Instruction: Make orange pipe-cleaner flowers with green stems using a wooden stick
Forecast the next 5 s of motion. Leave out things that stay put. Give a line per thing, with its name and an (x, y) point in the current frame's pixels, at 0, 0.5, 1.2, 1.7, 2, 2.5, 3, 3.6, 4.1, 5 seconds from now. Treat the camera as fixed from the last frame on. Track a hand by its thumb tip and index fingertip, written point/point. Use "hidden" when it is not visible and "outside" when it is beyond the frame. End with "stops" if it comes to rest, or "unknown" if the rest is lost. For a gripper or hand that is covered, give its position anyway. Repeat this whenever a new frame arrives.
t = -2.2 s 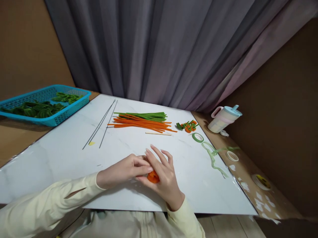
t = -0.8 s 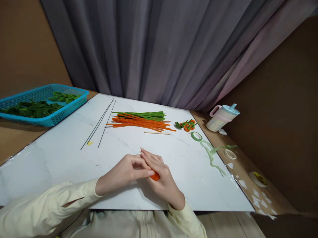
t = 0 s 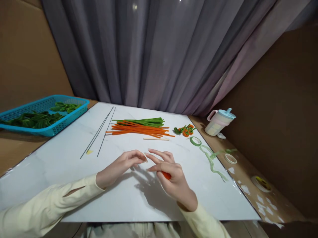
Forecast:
orange pipe-cleaner flower with green stem: (166, 175) (157, 153) (158, 151) (157, 149) (155, 149) (156, 154) (155, 159) stops
left hand: (144, 160)/(148, 162) (154, 162)/(158, 154) (152, 154)/(151, 159) (153, 153)/(150, 160) (152, 155)/(152, 157) (149, 156)/(153, 158) (145, 158)/(151, 160) (149, 159)/(152, 163) (148, 158)/(148, 166) (152, 162)/(156, 160)
right hand: (158, 167)/(146, 173) (149, 151)/(144, 160) (149, 152)/(143, 153) (147, 148)/(144, 150) (145, 152)/(143, 139) (145, 164)/(142, 139) (143, 158)/(137, 147) (145, 160)/(141, 148) (148, 158)/(141, 147) (143, 178)/(137, 144)

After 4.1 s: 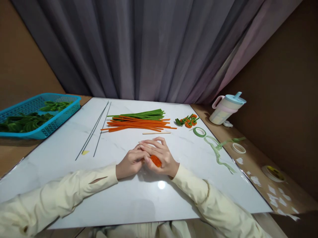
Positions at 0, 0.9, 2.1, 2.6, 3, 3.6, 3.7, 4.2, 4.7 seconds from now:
orange pipe-cleaner flower with green stem: (156, 161) (153, 160) (154, 150) (149, 145) (150, 145) (149, 145) stops
left hand: (147, 156)/(147, 165) (151, 161)/(156, 158) (146, 147)/(147, 148) (146, 147)/(146, 143) (147, 150)/(148, 146) (146, 150)/(147, 147) (146, 149)/(146, 145) (146, 150)/(147, 148) (147, 150)/(148, 150)
right hand: (146, 157)/(137, 146) (141, 181)/(132, 143) (145, 150)/(147, 132) (154, 148)/(153, 139) (150, 148)/(149, 145) (149, 148)/(149, 146) (149, 148)/(149, 146) (150, 148)/(148, 147) (150, 147)/(146, 146)

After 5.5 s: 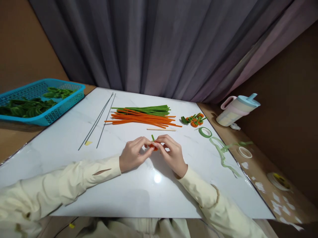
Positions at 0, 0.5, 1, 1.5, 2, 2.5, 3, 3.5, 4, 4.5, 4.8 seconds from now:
left hand: (152, 147)/(154, 147) (152, 147)/(153, 148) (153, 147)/(155, 143) (152, 147)/(154, 143) (152, 147)/(153, 147) (152, 146)/(153, 147) (152, 144)/(155, 142) (148, 146)/(150, 153) (150, 148)/(152, 151) (156, 151)/(161, 140) (154, 151)/(162, 146)
right hand: (157, 143)/(154, 145) (157, 140)/(156, 144) (158, 145)/(157, 144) (159, 146)/(158, 144) (157, 147)/(157, 145) (157, 146)/(155, 143) (160, 143)/(161, 141) (158, 147)/(159, 144) (159, 147)/(160, 144) (162, 147)/(161, 147) (161, 148)/(160, 149)

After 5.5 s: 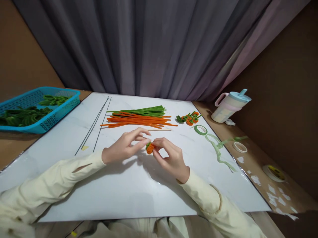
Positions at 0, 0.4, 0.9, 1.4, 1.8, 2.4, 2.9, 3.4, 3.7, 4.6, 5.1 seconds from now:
orange pipe-cleaner flower with green stem: (150, 148) (148, 149) (141, 144) (136, 144) (149, 171) (146, 175) (146, 161) (147, 159) (147, 157) (148, 157) (148, 153)
thin wooden stick: (158, 130) (158, 130) (158, 130) (158, 137) (158, 143) (167, 147) (167, 150) (159, 155) (160, 154) (161, 154) (174, 152)
left hand: (147, 141)/(152, 139) (150, 158)/(160, 146) (145, 149)/(147, 143) (132, 150)/(141, 141) (145, 162)/(151, 149) (145, 179)/(148, 179) (149, 160)/(149, 156) (149, 157)/(148, 155) (148, 152)/(149, 153) (148, 159)/(147, 155) (145, 158)/(148, 152)
right hand: (155, 148)/(151, 148) (155, 149)/(152, 148) (152, 136)/(153, 130) (157, 129)/(151, 121) (157, 145)/(153, 139) (160, 139)/(158, 136) (160, 142)/(156, 143) (151, 158)/(151, 160) (150, 154)/(151, 157) (150, 157)/(150, 156) (160, 158)/(150, 148)

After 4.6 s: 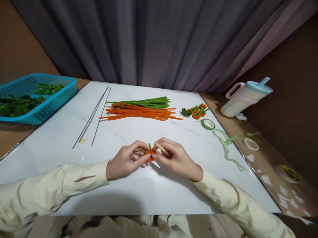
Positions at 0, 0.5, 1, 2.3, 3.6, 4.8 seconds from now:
thin wooden stick: (164, 151) (179, 150) (176, 153) (176, 155) (166, 153) (172, 135)
right hand: (153, 155)/(152, 153) (163, 155)/(152, 144) (156, 157)/(149, 147) (158, 156)/(149, 152) (155, 155)/(152, 154) (165, 138)/(165, 138)

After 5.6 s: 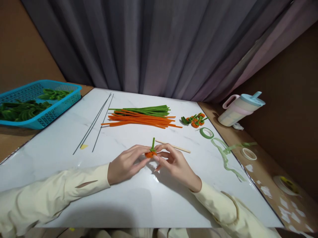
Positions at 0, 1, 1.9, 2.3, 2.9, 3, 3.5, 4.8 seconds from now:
left hand: (148, 159)/(153, 153) (148, 159)/(152, 152) (152, 155)/(151, 156) stops

